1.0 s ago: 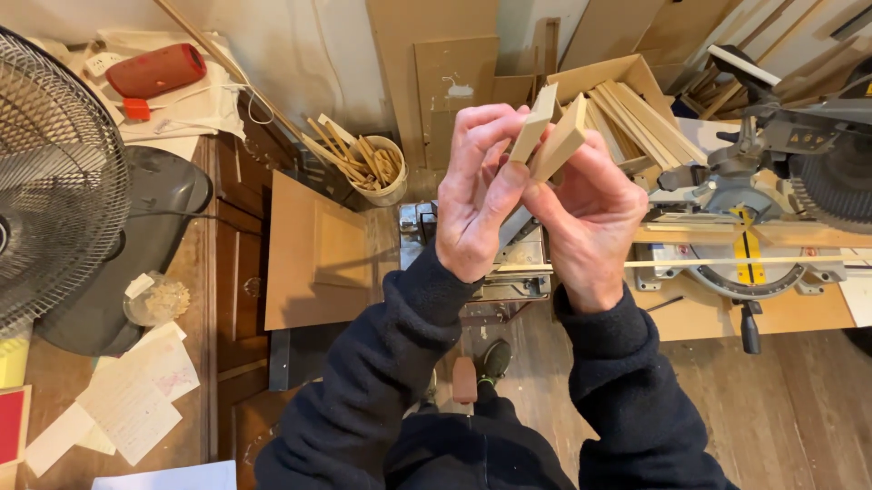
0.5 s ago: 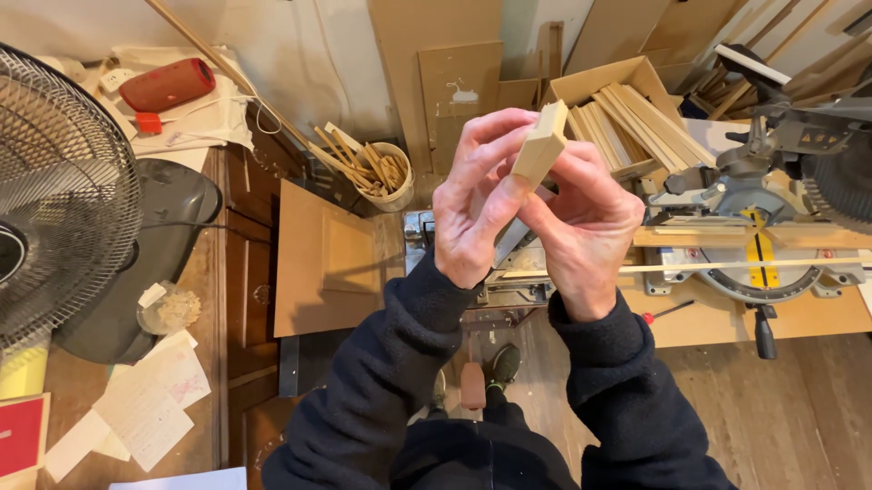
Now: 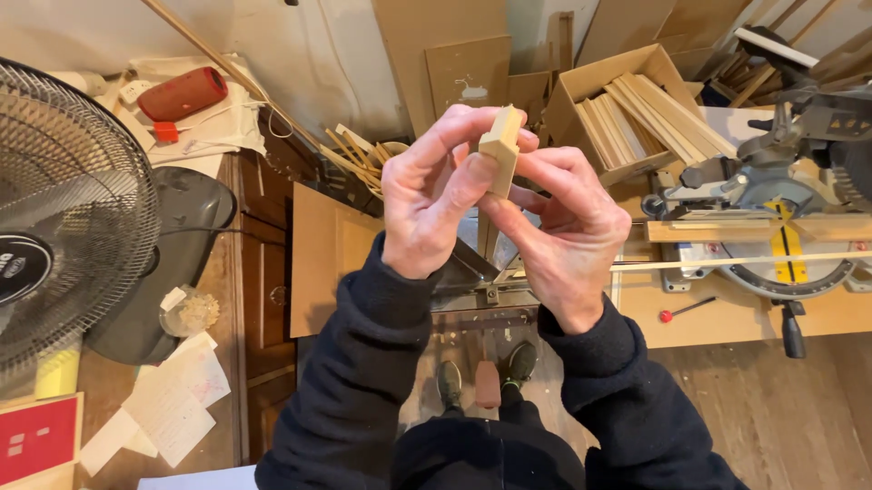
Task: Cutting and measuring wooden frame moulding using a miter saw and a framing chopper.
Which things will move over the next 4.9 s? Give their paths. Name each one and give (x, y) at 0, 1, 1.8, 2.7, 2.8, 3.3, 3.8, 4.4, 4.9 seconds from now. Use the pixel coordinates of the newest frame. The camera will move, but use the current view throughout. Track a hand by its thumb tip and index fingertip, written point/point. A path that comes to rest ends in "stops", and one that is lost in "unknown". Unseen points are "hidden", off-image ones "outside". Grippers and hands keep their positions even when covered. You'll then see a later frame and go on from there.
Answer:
short mitered wooden moulding piece: (496, 140) (594, 239) (634, 387) (627, 279) stops
short mitered wooden moulding piece: (505, 163) hidden (663, 446) (629, 338) (620, 352) (585, 334) (581, 358) (580, 418) (513, 360)
long wooden moulding strip: (715, 263) (715, 263) (715, 263) (715, 263) (715, 263) outside outside outside (804, 479)
left hand: (485, 161)/(503, 125) (617, 247)/(591, 197) (617, 336)/(614, 328) (573, 386)/(565, 372) (579, 381)/(570, 365) (576, 336)/(581, 329) (577, 358)/(586, 348) (602, 434)/(603, 406) (524, 370)/(528, 351)
right hand: (486, 201)/(511, 152) (604, 251)/(570, 269) (622, 463)/(634, 456) (627, 351)/(630, 345) (619, 367)/(624, 362) (675, 284)/(680, 252) (717, 262)/(708, 251) (803, 324)/(797, 288) (713, 424)/(718, 390)

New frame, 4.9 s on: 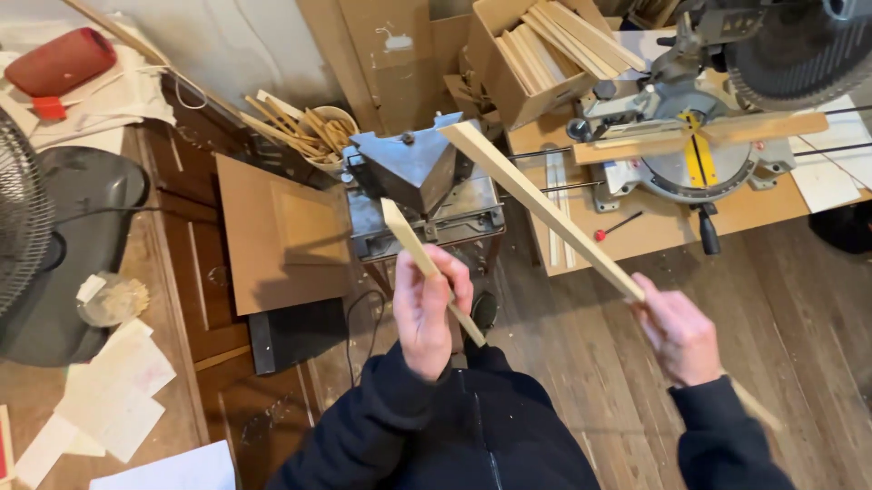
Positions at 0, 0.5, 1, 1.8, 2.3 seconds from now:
short mitered wooden moulding piece: (432, 274) (488, 257) (505, 253) (579, 273) (641, 279)
long wooden moulding strip: (606, 268) (535, 276) (535, 296) (532, 311) (555, 327)
left hand: (442, 280)/(447, 264) (482, 245)/(493, 228) (506, 253)/(516, 235) (502, 268)/(513, 250) (515, 262)/(500, 241)
right hand: (637, 309)/(636, 276) (558, 331)/(565, 306) (543, 338)/(549, 317) (565, 326)/(576, 312) (623, 328)/(653, 311)

